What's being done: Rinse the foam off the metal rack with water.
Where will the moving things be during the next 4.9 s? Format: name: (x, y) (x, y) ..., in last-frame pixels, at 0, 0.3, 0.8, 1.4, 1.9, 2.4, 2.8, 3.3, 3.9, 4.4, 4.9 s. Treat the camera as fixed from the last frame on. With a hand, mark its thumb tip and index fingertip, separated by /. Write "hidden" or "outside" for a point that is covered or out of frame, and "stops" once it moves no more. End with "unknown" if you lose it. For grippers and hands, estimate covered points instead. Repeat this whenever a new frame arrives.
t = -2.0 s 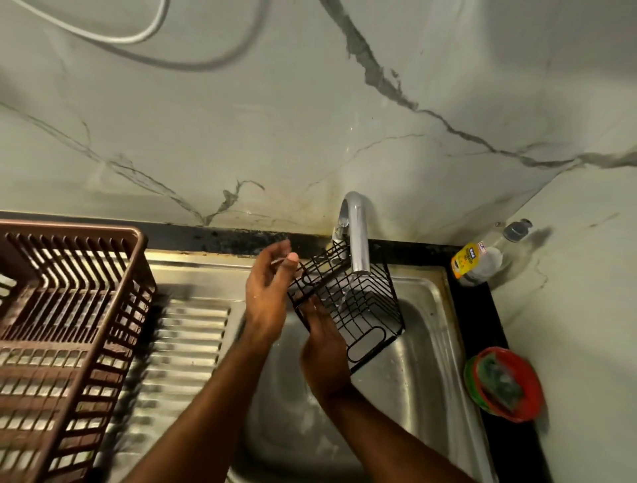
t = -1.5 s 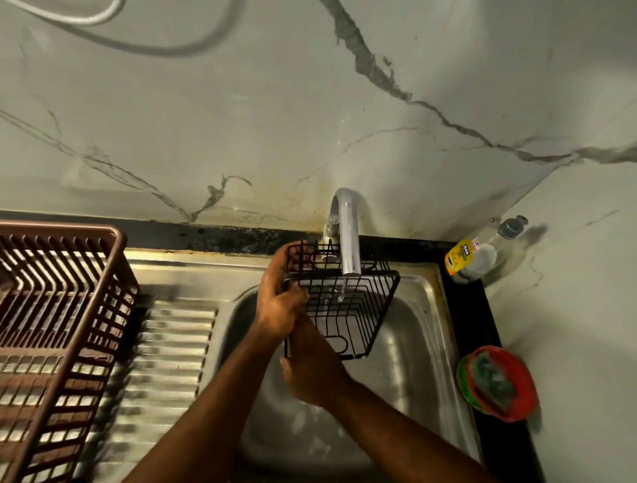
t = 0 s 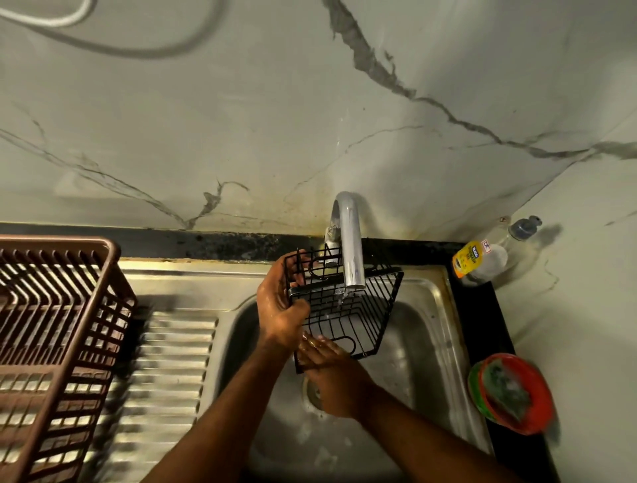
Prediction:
black wire rack: (343, 307) (342, 300) (338, 300) (333, 317) (358, 303) (378, 299) (373, 300) (369, 293) (352, 295) (344, 297) (364, 311)
left hand: (303, 303)/(307, 254) (301, 298)/(304, 249) (299, 294)/(301, 251) (350, 277)/(335, 246) (319, 306)/(308, 258) (319, 297)/(314, 262) (308, 282)/(320, 257) (309, 291)/(321, 271) (285, 295)/(293, 262) (279, 288)/(290, 267) (300, 293)/(305, 276)
right hand: (313, 391)/(298, 352) (326, 398)/(336, 341) (334, 374)/(349, 318) (365, 340)/(350, 314) (375, 361)/(357, 326) (335, 367)/(350, 320) (330, 362)/(315, 308) (281, 368)/(294, 321) (359, 354)/(379, 307) (355, 351)/(346, 299) (290, 389)/(297, 334)

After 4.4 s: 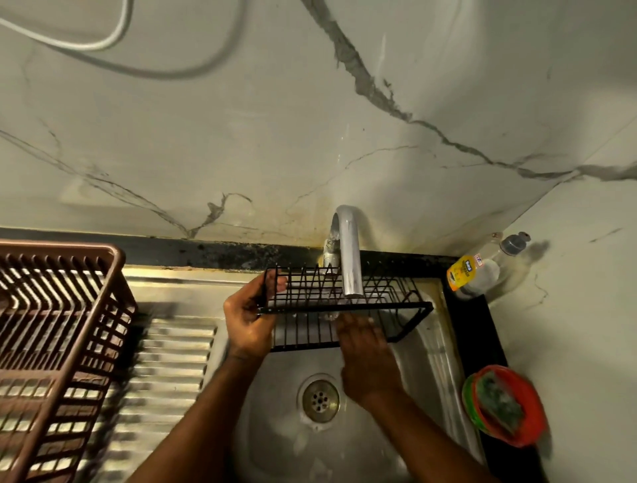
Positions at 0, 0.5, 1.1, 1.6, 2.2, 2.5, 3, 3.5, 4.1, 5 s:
black wire rack: (342, 307) (361, 321) (365, 321) (325, 327) (327, 330) (332, 318) (343, 323) (340, 354) (347, 357) (340, 378)
left hand: (279, 296)/(291, 277) (300, 302)/(304, 286) (307, 310)/(312, 281) (306, 301)/(305, 268) (311, 320)/(280, 256) (291, 309)/(282, 283) (303, 319)/(313, 283) (303, 291)/(315, 301) (313, 281)/(323, 300) (299, 299)/(307, 315)
right hand: (352, 361)/(344, 309) (287, 399)/(294, 344) (290, 375)/(304, 329) (374, 353)/(379, 332) (365, 331)/(359, 349) (362, 338)/(376, 327) (315, 402)/(345, 351) (327, 335)/(311, 336) (327, 373)/(313, 380) (332, 309)/(323, 300)

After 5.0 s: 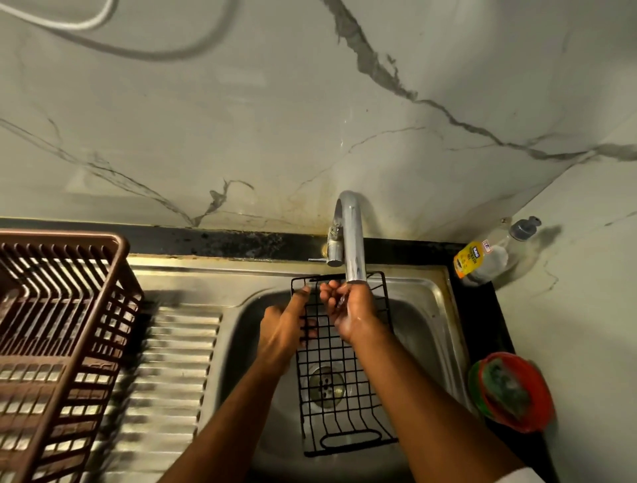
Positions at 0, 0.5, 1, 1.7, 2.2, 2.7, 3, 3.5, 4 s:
black wire rack: (344, 364) (333, 354) (346, 347) (337, 367) (347, 372) (354, 375) (357, 378) (369, 373) (336, 367)
left hand: (303, 286)/(311, 302) (294, 285)/(305, 301) (309, 277)/(318, 294) (297, 300)/(305, 318) (301, 300)/(313, 320) (311, 296)/(327, 317) (314, 296)/(330, 317) (321, 301)/(330, 322) (305, 301)/(308, 321)
right hand: (336, 296)/(327, 287) (321, 287)/(318, 280) (342, 277)/(333, 273) (325, 330)/(310, 326) (306, 331)/(295, 314) (325, 351)/(314, 300) (324, 346)/(320, 304) (319, 365)/(318, 312) (336, 372)/(338, 316)

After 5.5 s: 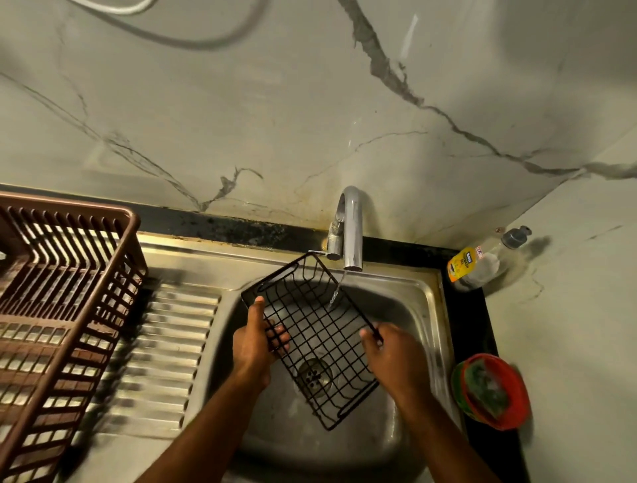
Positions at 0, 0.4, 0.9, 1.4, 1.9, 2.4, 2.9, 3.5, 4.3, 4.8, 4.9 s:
black wire rack: (317, 339) (304, 335) (314, 349) (332, 379) (320, 367) (293, 344) (285, 326) (258, 309) (257, 301) (255, 307) (259, 307)
left hand: (263, 299)/(280, 320) (251, 302)/(262, 315) (263, 309)/(272, 332) (284, 326)/(288, 361) (268, 318)/(274, 336) (243, 297)/(253, 318) (232, 283)/(238, 307) (216, 292)/(219, 309) (185, 322)/(204, 325) (189, 326)/(186, 316) (192, 324)/(192, 317)
right hand: (363, 329)/(367, 335) (333, 298)/(331, 302) (327, 297)/(325, 305) (329, 289)/(325, 293) (328, 297)/(321, 299) (323, 300)/(316, 303) (336, 305)/(331, 300) (339, 292)/(336, 287) (329, 274)/(331, 265) (328, 290)/(334, 281) (331, 289)/(339, 281)

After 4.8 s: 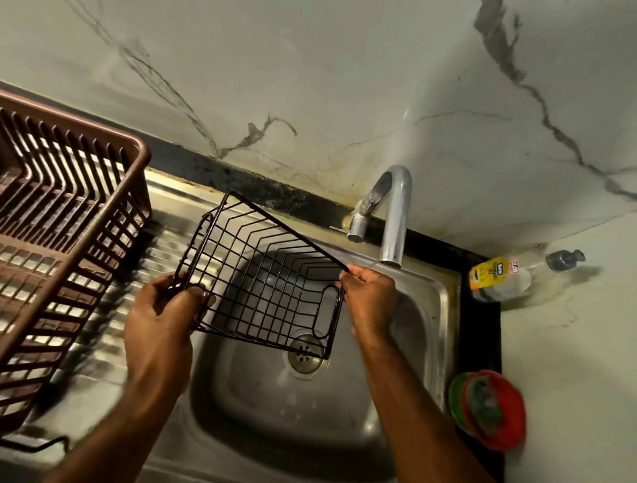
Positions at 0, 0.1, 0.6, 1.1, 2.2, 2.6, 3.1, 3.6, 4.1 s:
black wire rack: (264, 279) (268, 280) (263, 256) (267, 252) (276, 317) (291, 320) (297, 296) (299, 280) (284, 265)
left hand: (193, 290)/(189, 275) (196, 288)/(195, 278) (194, 274)/(188, 264) (207, 271)/(198, 274) (251, 316)/(245, 291) (278, 328)/(251, 293) (275, 313)/(255, 298) (289, 293)/(262, 283) (288, 282)/(261, 281)
right hand: (342, 274)/(350, 265) (347, 274)/(356, 266) (343, 271)/(349, 267) (348, 286)/(349, 280) (337, 243)/(338, 235) (353, 256)/(363, 258) (344, 254)/(354, 261) (345, 280)/(349, 275) (362, 303)/(361, 298)

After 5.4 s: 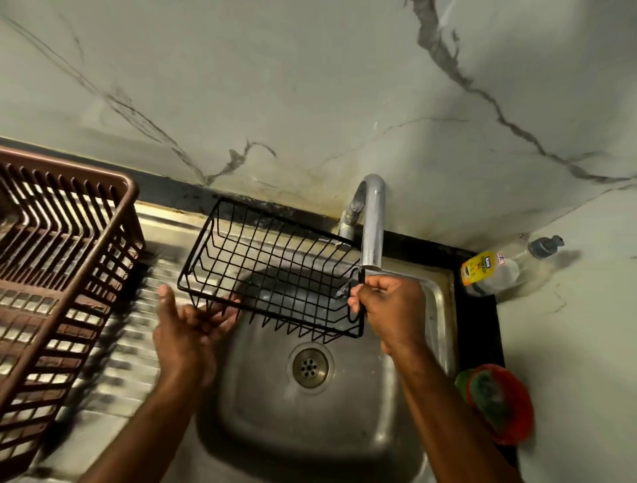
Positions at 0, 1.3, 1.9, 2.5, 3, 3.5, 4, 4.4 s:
black wire rack: (276, 271) (269, 295) (274, 301) (314, 338) (334, 349) (356, 347) (333, 338) (334, 344)
left hand: (160, 278)/(202, 304) (221, 333)/(209, 305) (228, 323)/(239, 318) (275, 344)/(292, 367) (354, 264)/(351, 281) (386, 281)/(380, 268) (353, 256)/(344, 262) (353, 265)/(364, 275)
right hand: (358, 287)/(359, 281) (336, 288)/(339, 287) (330, 286)/(354, 270) (370, 293)/(375, 269) (359, 292)/(377, 273) (358, 323)/(405, 288) (307, 368)/(363, 280) (355, 279)/(345, 257)

